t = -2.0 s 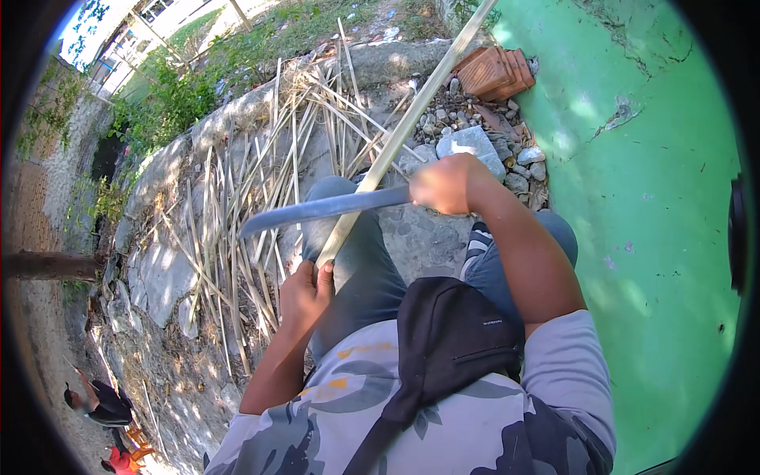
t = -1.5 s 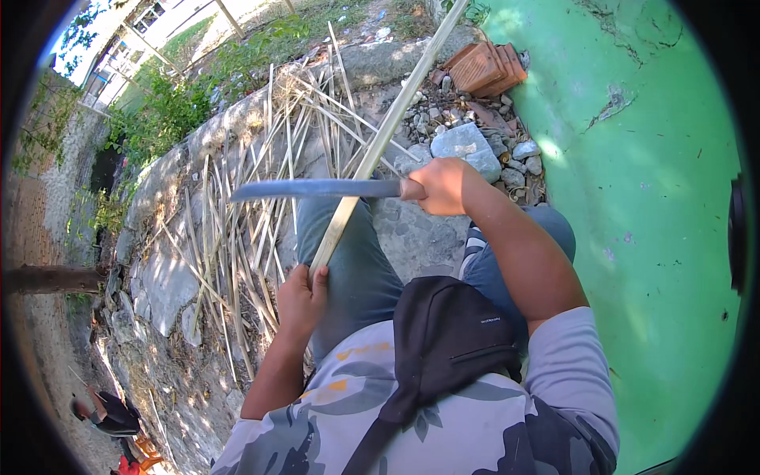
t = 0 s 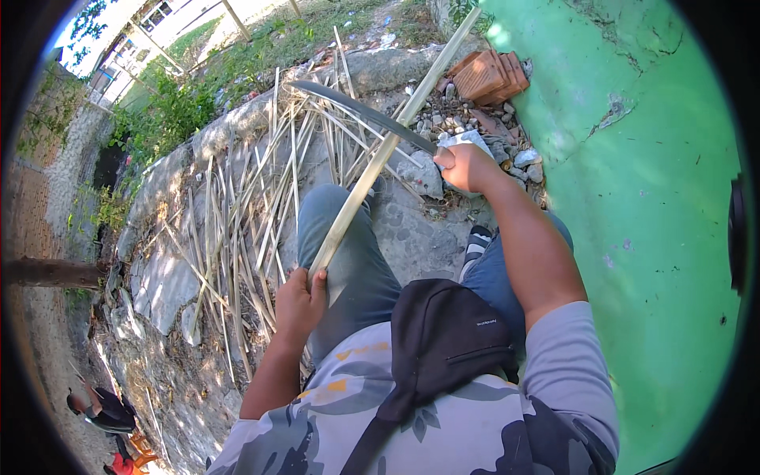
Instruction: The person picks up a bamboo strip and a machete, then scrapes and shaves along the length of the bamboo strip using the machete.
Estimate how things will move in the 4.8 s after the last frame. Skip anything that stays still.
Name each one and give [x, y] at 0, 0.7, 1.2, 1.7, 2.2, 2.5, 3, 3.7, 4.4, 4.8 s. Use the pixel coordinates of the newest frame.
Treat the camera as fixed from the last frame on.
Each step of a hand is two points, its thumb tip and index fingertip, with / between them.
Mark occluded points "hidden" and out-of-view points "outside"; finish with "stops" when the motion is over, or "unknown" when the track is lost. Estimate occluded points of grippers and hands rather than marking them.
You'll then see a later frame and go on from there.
long bamboo strip: [391, 140] [382, 134] [379, 125] [389, 125] [368, 120] [379, 116] [368, 121] [377, 121] [386, 133] [383, 124]
machete with wooden handle: [380, 119] [386, 100] [347, 143] [390, 92] [366, 102] [428, 54] [333, 180] [356, 125] [377, 105] [334, 215]
right hand: [437, 166]/[437, 162] [435, 159]/[441, 149] [413, 180]/[431, 165] [432, 144]/[453, 137] [428, 147]/[445, 139] [452, 119]/[467, 124] [404, 190]/[420, 174] [405, 166]/[424, 159] [422, 151]/[437, 152] [392, 210]/[411, 191]

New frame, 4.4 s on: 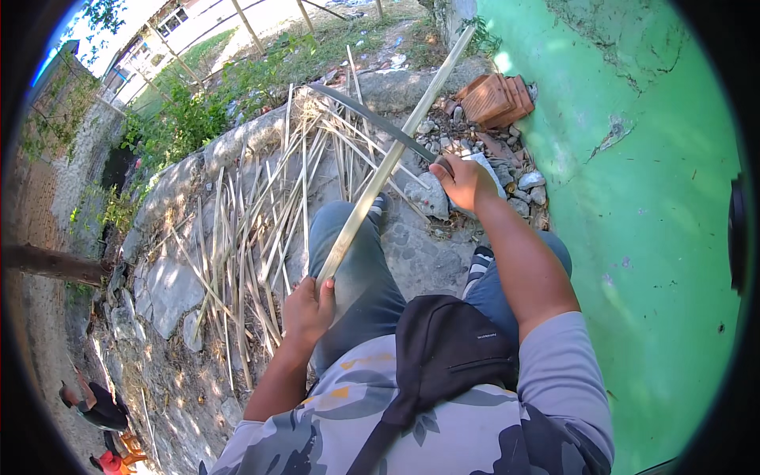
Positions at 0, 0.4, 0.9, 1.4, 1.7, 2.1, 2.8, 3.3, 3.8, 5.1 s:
long bamboo strip: [394, 154] [392, 146] [380, 141] [390, 136] [389, 130] [406, 143] [389, 168] [390, 171] [386, 156] [342, 149]
machete with wooden handle: [387, 127] [343, 231] [390, 113] [345, 209] [341, 213] [344, 187] [360, 162] [353, 156] [363, 170] [347, 177]
left hand: [329, 282]/[315, 296] [328, 283]/[315, 297] [327, 284]/[318, 296] [329, 281]/[317, 297] [329, 280]/[316, 294] [334, 281]/[321, 294] [333, 302]/[331, 309] [333, 298]/[334, 305] [334, 289]/[326, 286] [327, 288]/[325, 294]
right hand: [428, 173]/[442, 174] [398, 228]/[417, 211] [436, 164]/[445, 169] [404, 220]/[424, 207] [402, 221]/[425, 206] [419, 208]/[441, 196] [432, 190]/[455, 182] [419, 183]/[442, 179] [426, 196]/[451, 190] [414, 204]/[430, 204]

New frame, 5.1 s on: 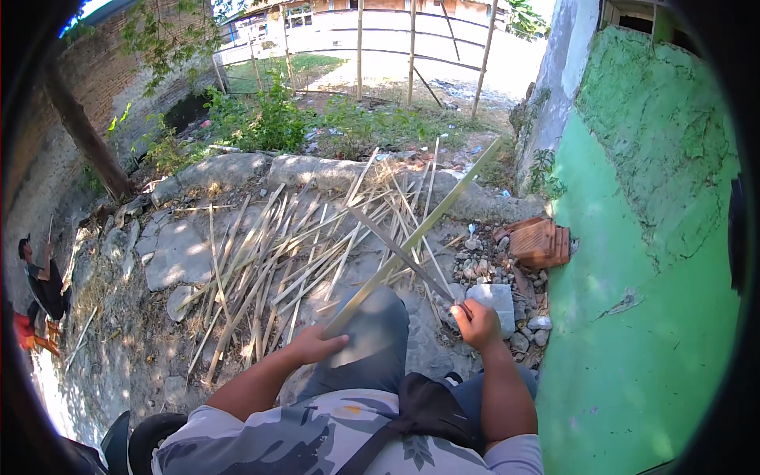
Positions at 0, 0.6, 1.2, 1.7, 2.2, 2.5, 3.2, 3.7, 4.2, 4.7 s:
long bamboo strip: [416, 237] [422, 251] [458, 267] [443, 270] [444, 273] [439, 280] [447, 273] [448, 283] [445, 288] [447, 279]
machete with wooden handle: [411, 262] [414, 270] [407, 301] [388, 291] [389, 284] [398, 288] [396, 284] [406, 281] [394, 289] [439, 258]
left hand: [347, 339]/[339, 342] [350, 354]/[337, 360] [369, 351]/[354, 349] [359, 347]/[340, 348] [350, 335]/[336, 345] stops
right hand: [452, 309]/[463, 313] [452, 330]/[471, 325] [453, 337]/[464, 333] [439, 323]/[447, 320] [437, 324]/[439, 320] [439, 326]/[441, 322] [438, 325]/[439, 319] [446, 323]/[446, 319] [435, 331]/[439, 326] [455, 319]/[465, 310]

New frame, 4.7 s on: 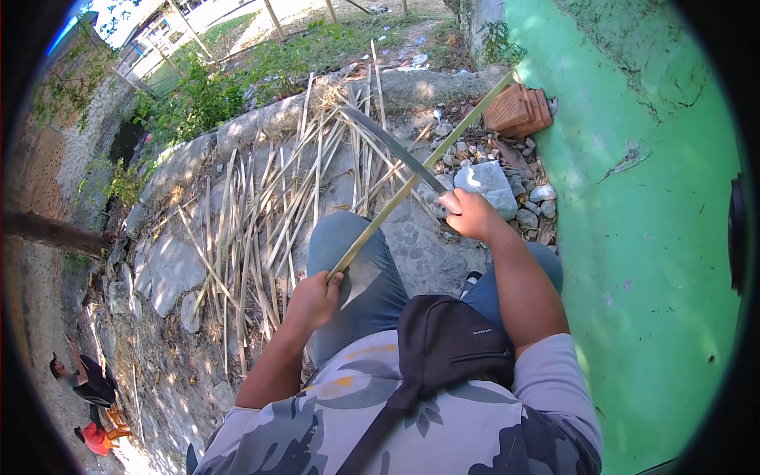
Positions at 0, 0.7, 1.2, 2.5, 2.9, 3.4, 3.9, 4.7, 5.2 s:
machete with wooden handle: [405, 157] [369, 196] [391, 168] [361, 207] [411, 151] [362, 202] [360, 209] [361, 202] [357, 213]
right hand: [446, 216]/[454, 203] [428, 222]/[445, 214] [434, 207]/[447, 202] [415, 226]/[435, 218] [445, 189]/[457, 192] [412, 221]/[431, 214] [409, 230]/[428, 220] stops

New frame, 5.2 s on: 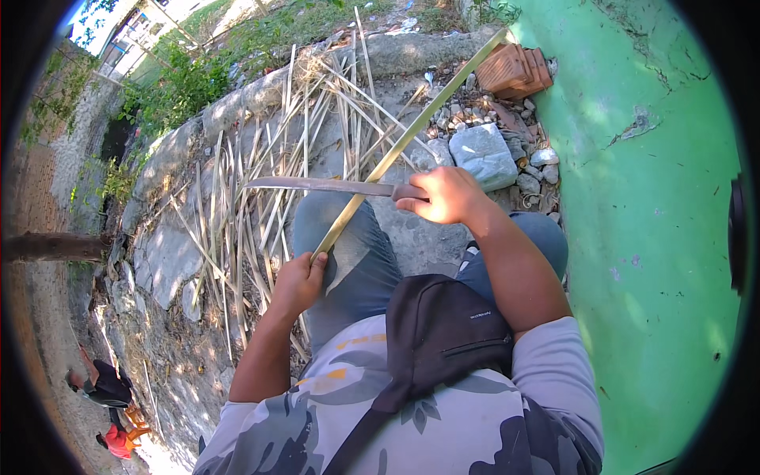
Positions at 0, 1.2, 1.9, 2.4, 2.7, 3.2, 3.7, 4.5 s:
machete with wooden handle: [344, 186] [350, 183] [395, 118] [363, 153] [370, 156] [386, 132] [392, 122] [359, 151]
right hand: [406, 202]/[428, 193] [416, 198]/[434, 194] [428, 166]/[437, 164] [417, 181]/[428, 178] [418, 186]/[439, 183] [421, 171]/[437, 171] [424, 172]/[441, 175] [408, 190]/[429, 184]

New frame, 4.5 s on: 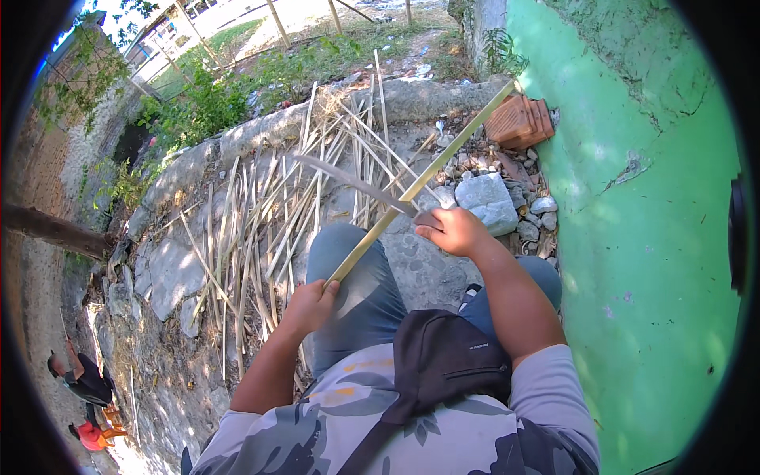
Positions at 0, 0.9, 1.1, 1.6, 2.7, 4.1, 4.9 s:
machete with wooden handle: [374, 192] [381, 182] [401, 173] [384, 179] [358, 215] [381, 186] [370, 194]
right hand: [416, 232]/[435, 227] [422, 222]/[433, 220] [430, 211]/[435, 208] [423, 222]/[439, 220] [409, 243]/[429, 235] [421, 224]/[436, 225] [415, 232]/[431, 229]

